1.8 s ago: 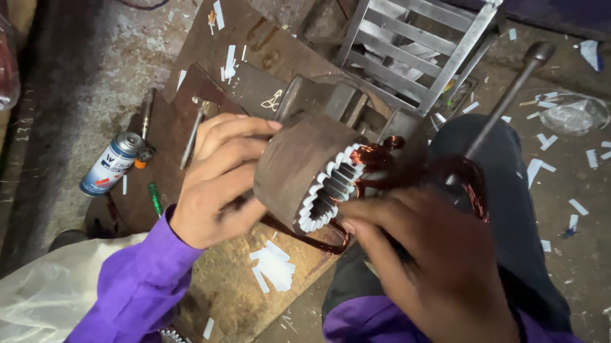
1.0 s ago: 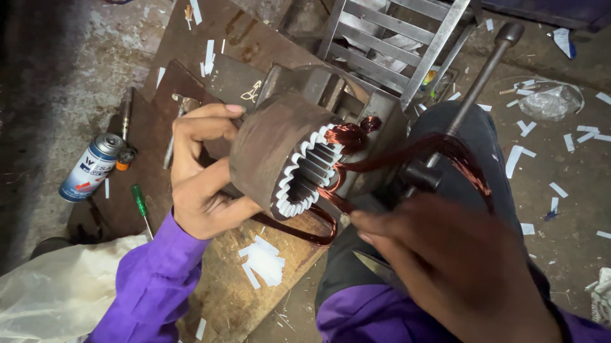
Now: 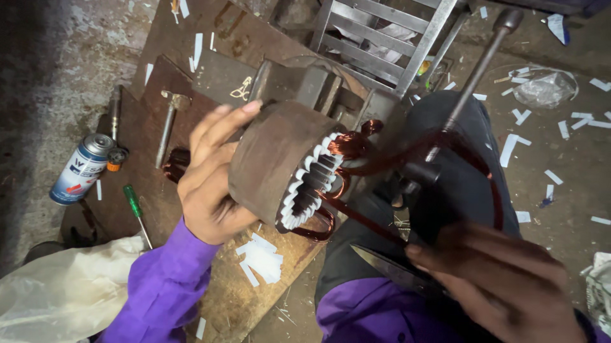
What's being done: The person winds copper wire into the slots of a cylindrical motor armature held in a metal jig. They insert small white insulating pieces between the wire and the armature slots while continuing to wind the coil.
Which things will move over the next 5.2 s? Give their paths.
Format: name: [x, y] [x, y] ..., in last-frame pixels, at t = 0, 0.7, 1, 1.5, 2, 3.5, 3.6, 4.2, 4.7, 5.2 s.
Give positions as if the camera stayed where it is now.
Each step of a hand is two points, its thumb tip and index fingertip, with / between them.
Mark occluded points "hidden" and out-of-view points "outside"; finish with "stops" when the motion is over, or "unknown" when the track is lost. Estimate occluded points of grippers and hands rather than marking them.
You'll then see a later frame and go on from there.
copper wire coil: [406, 155] [363, 217] [376, 221] [402, 143] [406, 142] [389, 151] stops
white insulating strip: hidden hidden hidden hidden hidden [388, 312] [393, 320] [363, 224] [318, 185] [313, 187]
left hand: [288, 191]/[262, 160] [263, 155]/[257, 133] [271, 157]/[262, 121] [279, 152]/[270, 145] [262, 174]/[253, 152] [396, 311]/[394, 305] [401, 321]/[398, 313] [289, 286]/[262, 221] [284, 254]/[273, 136] [274, 244]/[295, 141]
right hand: [421, 268]/[426, 254] [370, 183]/[340, 177] [362, 171]/[355, 172] [351, 223]/[352, 204] [336, 228]/[335, 202] outside/[409, 328] outside/[406, 318] [392, 240]/[403, 223] [335, 195]/[345, 176] [325, 190]/[334, 170]

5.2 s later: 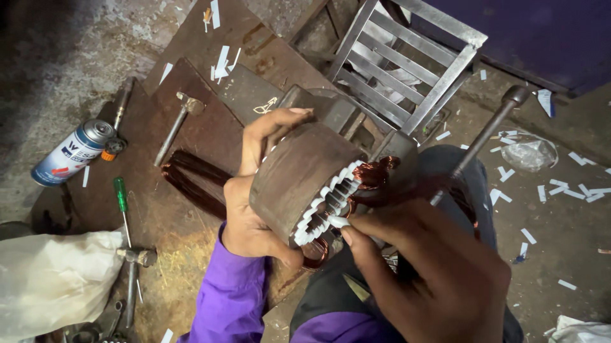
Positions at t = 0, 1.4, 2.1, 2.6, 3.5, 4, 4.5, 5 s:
copper wire coil: [406, 193] [406, 193] [406, 193] [396, 199] [387, 270] [354, 237] [364, 251] [381, 256]
left hand: [293, 272]/[320, 173] [310, 277]/[323, 177] [307, 255]/[281, 181] [311, 219]/[283, 152] [274, 180]/[264, 171] [314, 248]/[280, 191] [326, 233]/[298, 177] [328, 239]/[278, 187]
right hand: [348, 226]/[362, 210] [346, 244]/[353, 223] [348, 255]/[337, 230] [369, 272]/[360, 245] [361, 236]/[358, 219] [354, 261]/[358, 220] [361, 270]/[375, 209] [383, 286]/[397, 225]

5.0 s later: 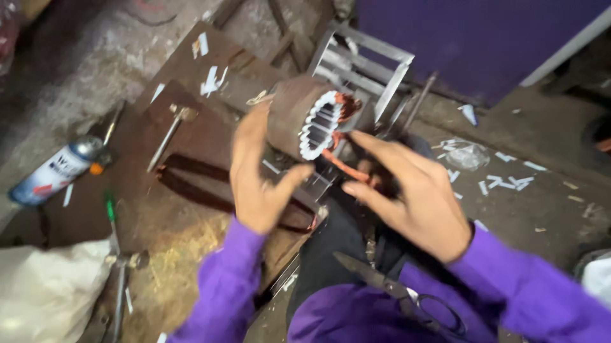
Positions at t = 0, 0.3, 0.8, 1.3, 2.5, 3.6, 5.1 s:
copper wire coil: [353, 172] [370, 211] [365, 175] [355, 154] [332, 132] [324, 161] [328, 157]
left hand: [311, 167]/[271, 116] [378, 240]/[382, 199] [330, 166]/[362, 161] [309, 183]/[354, 160] [273, 106]/[274, 90] [289, 116]/[283, 98] [286, 107]/[289, 92]
right hand: [357, 196]/[363, 145] [398, 304]/[394, 244] [395, 161]/[376, 169] [388, 149]/[388, 139] [337, 144]/[363, 144] [338, 146]/[332, 135] [356, 131]/[363, 132]

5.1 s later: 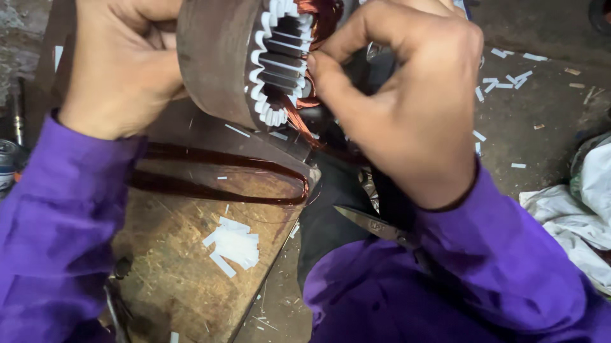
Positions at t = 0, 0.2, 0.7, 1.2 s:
copper wire coil: [305, 119] [316, 127] [319, 114] [313, 108]
left hand: [227, 57]/[225, 32] [228, 55]/[227, 50] [221, 49]/[223, 42] [211, 50]/[225, 43]
right hand: [337, 73]/[348, 73] [318, 72]/[357, 48] [341, 92]/[336, 68] [345, 78]/[329, 65]

